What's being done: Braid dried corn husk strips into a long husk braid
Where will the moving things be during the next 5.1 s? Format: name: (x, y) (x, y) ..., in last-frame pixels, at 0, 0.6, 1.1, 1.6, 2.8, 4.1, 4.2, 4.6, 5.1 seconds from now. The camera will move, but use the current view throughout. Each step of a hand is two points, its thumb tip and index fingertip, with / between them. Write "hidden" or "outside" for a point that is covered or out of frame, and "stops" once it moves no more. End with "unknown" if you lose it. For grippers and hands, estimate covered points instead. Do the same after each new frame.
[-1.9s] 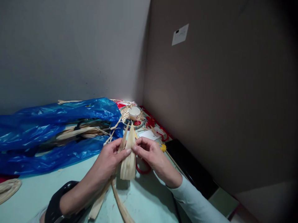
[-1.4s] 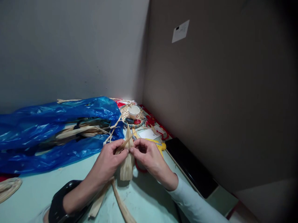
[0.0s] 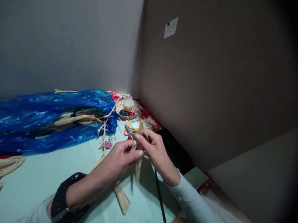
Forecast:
long tapered corn husk strip: (136, 152) (159, 133) (153, 140) (145, 152) (164, 163) stops
wide corn husk strip: (139, 155) (158, 135) (148, 135) (135, 134) (153, 144) stops
thin corn husk strip: (146, 135) (163, 138) hidden hidden (120, 159) (123, 179) (124, 180) hidden hidden
left hand: (147, 153)/(140, 158) (100, 152)/(100, 152) (108, 156)/(106, 159) (106, 154)/(104, 157) unknown
right hand: (135, 134)/(139, 144) (153, 127)/(153, 129) unknown

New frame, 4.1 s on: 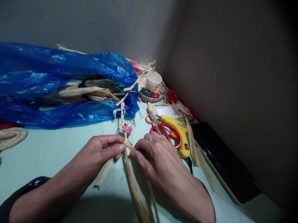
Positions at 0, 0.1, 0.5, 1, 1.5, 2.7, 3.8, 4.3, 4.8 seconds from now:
left hand: (129, 146)/(128, 147) (129, 147)/(129, 147) (134, 146)/(124, 154) (134, 149)/(130, 149) (130, 147)/(129, 147) (119, 148)/(114, 161) (137, 150)/(131, 155) (135, 154)/(125, 164) (133, 151)/(129, 161)
right hand: (133, 150)/(136, 157) (134, 148)/(136, 155) (136, 150)/(136, 159) (131, 159)/(125, 160) (118, 158)/(123, 155) (126, 149)/(128, 166) (130, 152)/(124, 165) (132, 168)/(126, 167) unknown

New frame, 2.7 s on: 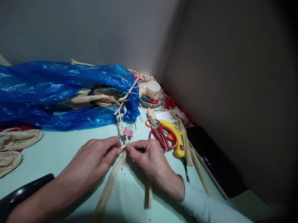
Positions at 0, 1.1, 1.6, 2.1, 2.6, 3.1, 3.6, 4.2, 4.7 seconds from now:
left hand: (123, 148)/(118, 159) (138, 149)/(133, 153) (136, 153)/(127, 161) (135, 149)/(131, 158) (133, 149)/(133, 158) (135, 149)/(126, 158) (134, 151)/(134, 147) (131, 150)/(128, 141) (126, 149)/(126, 156)
right hand: (129, 149)/(130, 163) (132, 151)/(127, 162) (133, 165)/(129, 164) unknown

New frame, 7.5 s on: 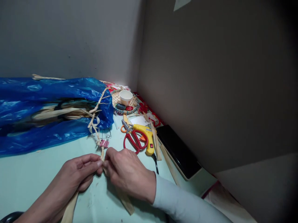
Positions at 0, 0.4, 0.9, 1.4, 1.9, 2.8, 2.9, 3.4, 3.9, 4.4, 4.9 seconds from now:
wide corn husk strip: (156, 141) (149, 122) (133, 169) (127, 194) (124, 202) hidden hidden hidden hidden hidden hidden
left hand: (107, 163)/(102, 164) (106, 160)/(103, 166) (104, 160)/(103, 166) (105, 158)/(103, 163) (106, 158)/(104, 163) (103, 160)/(102, 159) (103, 160)/(102, 159) (103, 160)/(101, 158) (99, 162)/(100, 164) (97, 191)/(106, 172) (101, 179)/(105, 177)
right hand: (106, 164)/(108, 164) (151, 125)/(152, 128) (120, 149)/(121, 154) (110, 163)/(109, 164) (115, 167)/(112, 174) (86, 191)/(88, 185) (86, 184)/(91, 177) (98, 164)/(103, 176) (101, 163)/(99, 180) (102, 162)/(104, 181) (100, 163)/(99, 181)

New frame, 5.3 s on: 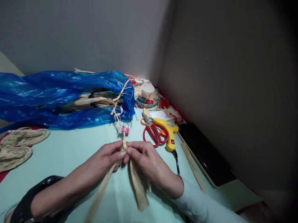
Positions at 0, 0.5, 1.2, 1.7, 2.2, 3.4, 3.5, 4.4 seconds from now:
left hand: (133, 151)/(131, 157) (132, 148)/(130, 149) (130, 150)/(123, 157) (129, 150)/(122, 155) (128, 155)/(125, 155) (123, 163)/(126, 163) (124, 167)/(128, 167) (132, 155)/(130, 159)
right hand: (124, 148)/(124, 163) (129, 152)/(125, 162) (131, 161)/(127, 164) (114, 173)/(117, 170) (125, 151)/(124, 165) (128, 153)/(126, 161) (128, 153)/(126, 163) (129, 155)/(123, 163)

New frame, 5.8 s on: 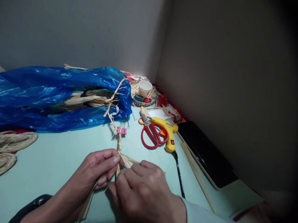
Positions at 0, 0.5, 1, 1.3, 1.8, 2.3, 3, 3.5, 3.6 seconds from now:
corn husk braid with pink clip: (120, 142) (121, 144) (123, 144) (121, 146) (119, 147) (123, 144) (123, 147) (122, 146) (121, 145)
left hand: (126, 157)/(120, 166) (127, 162)/(118, 178) (126, 161)/(120, 177) (124, 164)/(118, 178) (115, 185)/(129, 173) (126, 158)/(125, 161) (128, 162)/(124, 170) (124, 160)/(123, 163) (125, 163)/(124, 161)
right hand: (120, 175)/(121, 183) (125, 158)/(121, 171) (127, 158)/(126, 170) (125, 163)/(129, 177) (123, 160)/(118, 171) (126, 157)/(121, 170) (126, 176)/(123, 182) unknown

